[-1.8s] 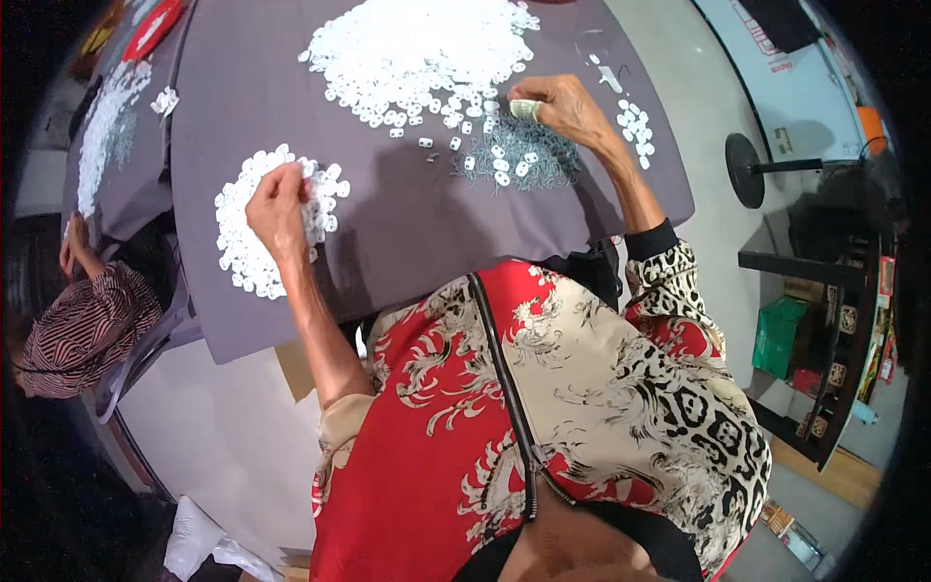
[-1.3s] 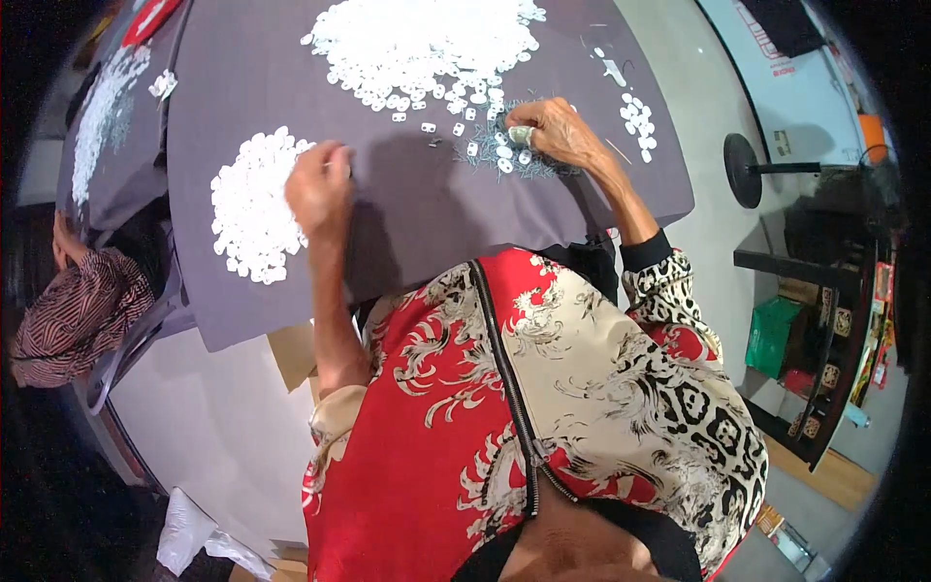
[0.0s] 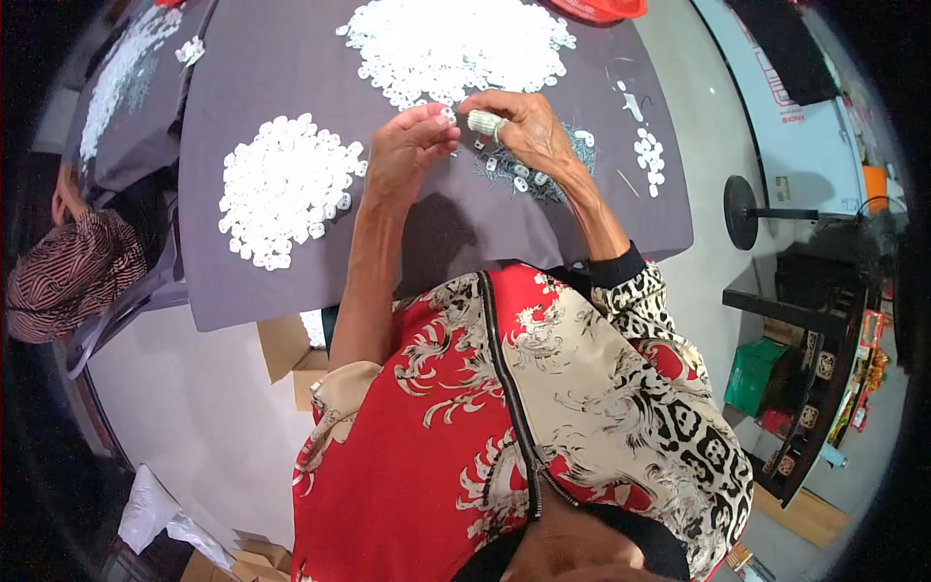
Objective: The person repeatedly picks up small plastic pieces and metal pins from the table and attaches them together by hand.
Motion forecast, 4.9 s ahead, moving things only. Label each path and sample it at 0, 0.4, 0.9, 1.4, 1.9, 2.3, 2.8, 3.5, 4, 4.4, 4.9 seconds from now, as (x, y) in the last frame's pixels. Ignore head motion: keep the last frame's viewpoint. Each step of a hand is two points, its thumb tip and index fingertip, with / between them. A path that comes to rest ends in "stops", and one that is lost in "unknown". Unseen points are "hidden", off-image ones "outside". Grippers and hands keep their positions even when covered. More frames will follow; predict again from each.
small white plastic piece: (448, 113) (435, 108) (401, 108) hidden hidden hidden hidden (466, 93) (553, 50) (560, 59) (556, 59)
thin metal pin: hidden hidden hidden hidden (466, 122) (464, 118) (478, 109) (501, 95) (571, 49) (581, 54) (571, 55)
left hand: (441, 116)/(446, 111) (430, 113)/(433, 106) (395, 111)/(399, 106) (439, 135)/(442, 131) (461, 127)/(463, 126) (460, 124)/(462, 124) (449, 122)/(456, 127) (467, 101)/(464, 85) (552, 53)/(553, 36) (559, 63)/(557, 41) (557, 66)/(554, 40)
right hand: (482, 121)/(468, 115) (472, 110)/(462, 106) (478, 138)/(465, 135) (475, 131)/(478, 126) (481, 126)/(485, 124) (479, 121)/(478, 123) (487, 124)/(489, 122) (517, 100)/(515, 94) (587, 62)/(580, 50) (599, 66)/(590, 51) (591, 63)/(584, 54)

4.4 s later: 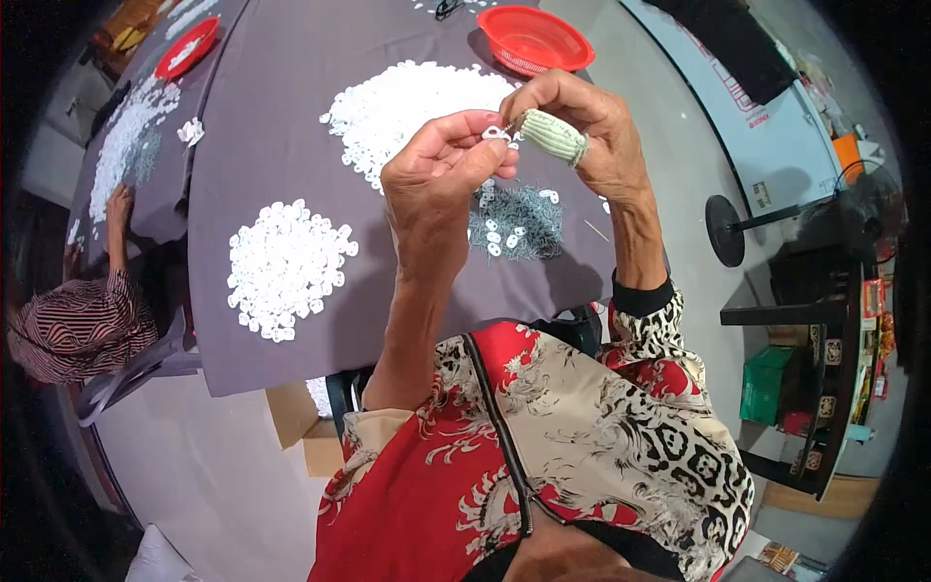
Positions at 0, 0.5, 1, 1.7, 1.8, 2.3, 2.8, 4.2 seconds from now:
small white plastic piece: (496, 135) (493, 137) (489, 137) (462, 137) (449, 136) (397, 126) (407, 128) (436, 133)
thin metal pin: (511, 128) (504, 130) (499, 133) (469, 135) (458, 132) (401, 120) (410, 123) (439, 123)
left hand: (494, 140)/(493, 119) (494, 143)/(491, 119) (490, 144)/(486, 121) (465, 139)/(464, 132) (451, 138)/(451, 132) (396, 132)/(402, 126) (404, 130)/(408, 126) (436, 131)/(436, 124)
right hand: (525, 136)/(521, 122) (520, 135)/(516, 126) (516, 136)/(509, 129) (485, 129)/(477, 128) (475, 130)/(465, 127) (492, 179)/(473, 174) (477, 183)/(472, 179) (488, 146)/(477, 124)

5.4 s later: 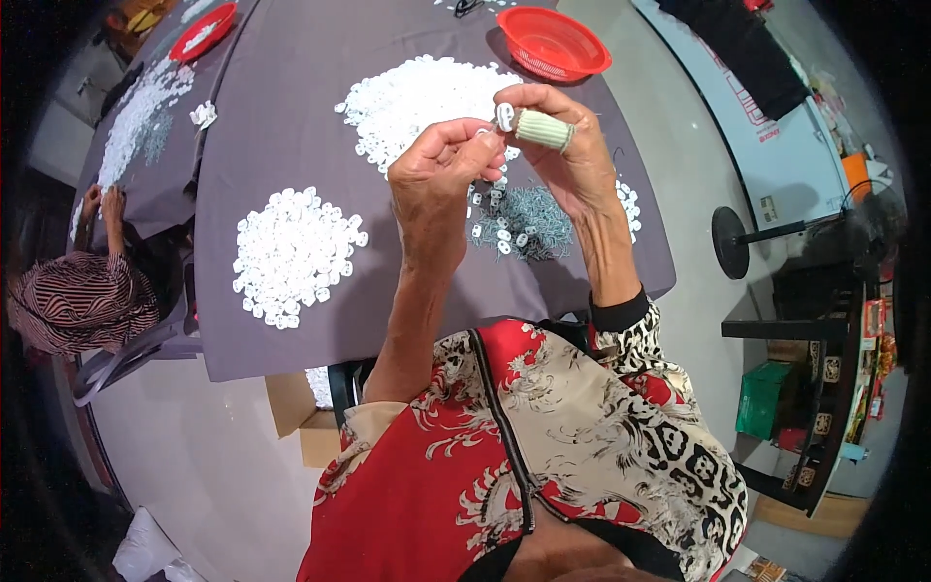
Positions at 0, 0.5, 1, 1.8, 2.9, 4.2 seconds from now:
small white plastic piece: (505, 116) (497, 114) (490, 116) (486, 130) (484, 143) (488, 151)
right hand: (527, 116)/(504, 99) (514, 120)/(491, 97) (509, 121)/(483, 102) (506, 134)/(479, 118) (500, 160)/(482, 123) (495, 160)/(486, 139)

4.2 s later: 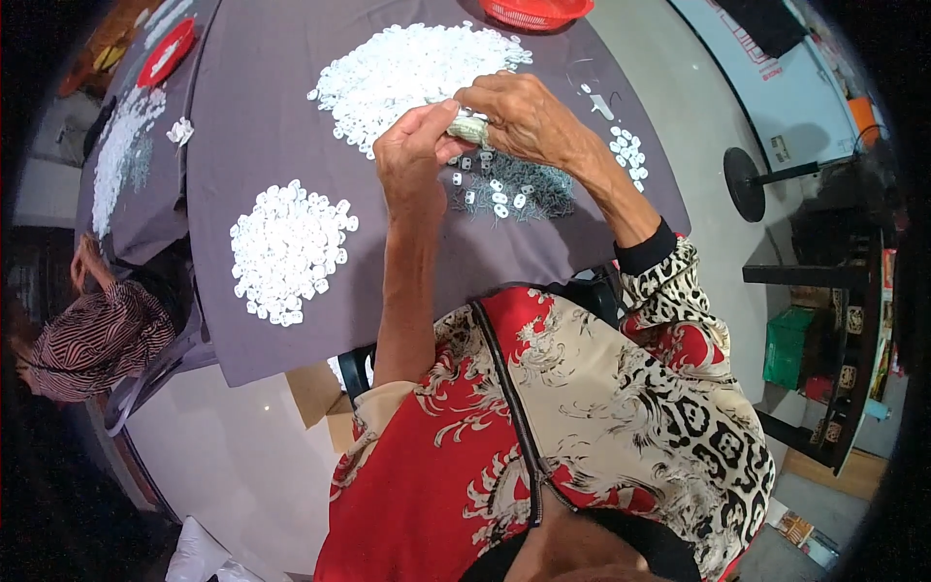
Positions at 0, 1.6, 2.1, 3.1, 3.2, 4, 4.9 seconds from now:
small white plastic piece: hidden hidden (415, 154) (384, 152) (388, 155) (448, 87) (473, 91)
thin metal pin: hidden hidden hidden hidden hidden (464, 83) (486, 89)
left hand: (448, 105)/(456, 106) (356, 183)/(354, 182) (401, 155)/(414, 154) (384, 157)/(390, 151) (384, 158)/(391, 150) (443, 93)/(443, 84) (471, 98)/(470, 88)
right hand: (475, 122)/(461, 101) (434, 148)/(428, 151) (432, 147)/(418, 145) (450, 168)/(446, 166) (451, 167)/(449, 164) (480, 87)/(462, 65) (500, 92)/(475, 62)

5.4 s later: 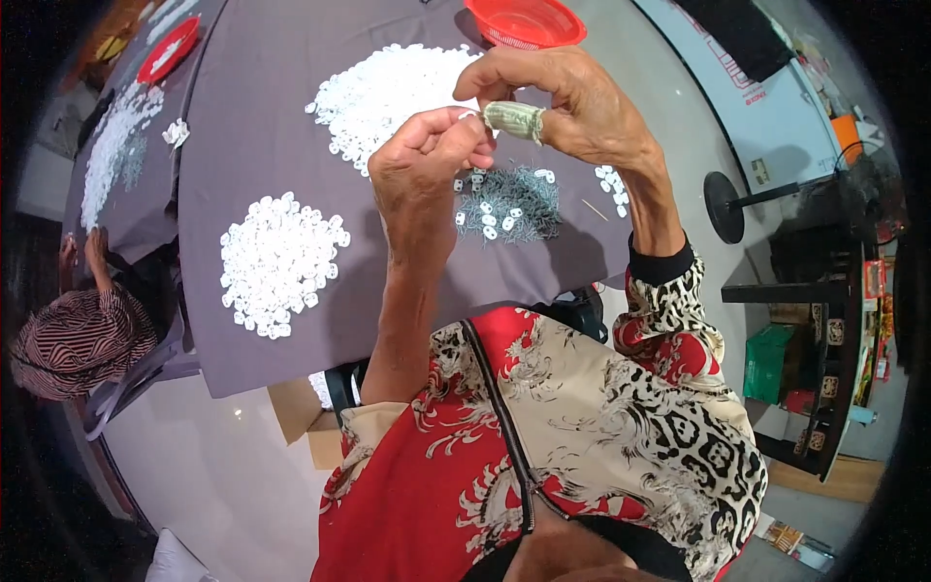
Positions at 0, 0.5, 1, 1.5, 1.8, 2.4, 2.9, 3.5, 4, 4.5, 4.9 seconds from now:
small white plastic piece: (470, 115) (458, 110) (465, 111) (459, 115) (458, 112) (460, 112) (457, 116) (451, 107) (455, 120) (375, 121) (368, 122)
thin metal pin: (482, 115) (470, 108) (477, 108) (469, 111) (471, 107) (471, 107) (467, 111) (464, 107) (462, 118) hidden hidden
left hand: (473, 119)/(476, 117) (455, 115)/(466, 111) (462, 116)/(466, 108) (459, 118)/(460, 109) (455, 114)/(457, 108) (457, 115)/(460, 110) (457, 117)/(460, 111) (443, 113)/(449, 104) (448, 118)/(453, 114) (360, 116)/(371, 114) (353, 116)/(364, 114)
right hand: (497, 115)/(474, 92) (487, 117)/(474, 98) (498, 103)/(485, 94) (491, 106)/(476, 99) (492, 105)/(471, 89) (494, 106)/(477, 101) (487, 107)/(474, 105) (487, 114)/(471, 100) (481, 121)/(476, 116) (456, 130)/(452, 132) (451, 160)/(438, 153)

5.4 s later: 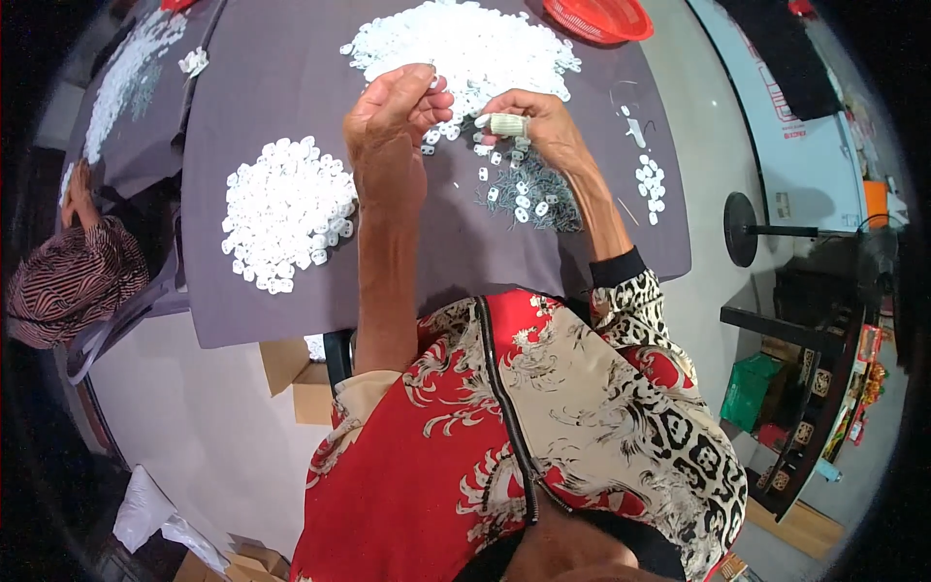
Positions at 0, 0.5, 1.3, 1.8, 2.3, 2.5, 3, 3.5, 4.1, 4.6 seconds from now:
small white plastic piece: (432, 79) (494, 93) (499, 101) (502, 102) (508, 105) (508, 106) (510, 105) (524, 105) (520, 97) (516, 95)
small white plastic piece: (483, 121) (526, 84) (515, 90) (523, 86) (523, 93) (528, 97) (530, 91) (539, 80) (524, 72) (523, 74)
left hand: (421, 70)/(427, 69) (487, 81)/(492, 80) (488, 83)/(498, 86) (493, 86)/(501, 85) (495, 88)/(500, 85) (496, 92)/(503, 88) (500, 90)/(505, 87) (516, 96)/(517, 92) stops
right hand: (496, 121)/(485, 118) (543, 93)/(525, 78) (538, 99)/(523, 76) (534, 98)/(529, 80) (555, 111)/(537, 80) (552, 110)/(534, 86) (546, 100)/(541, 88) (563, 88)/(547, 78) (554, 80)/(534, 70) (548, 83)/(533, 74)

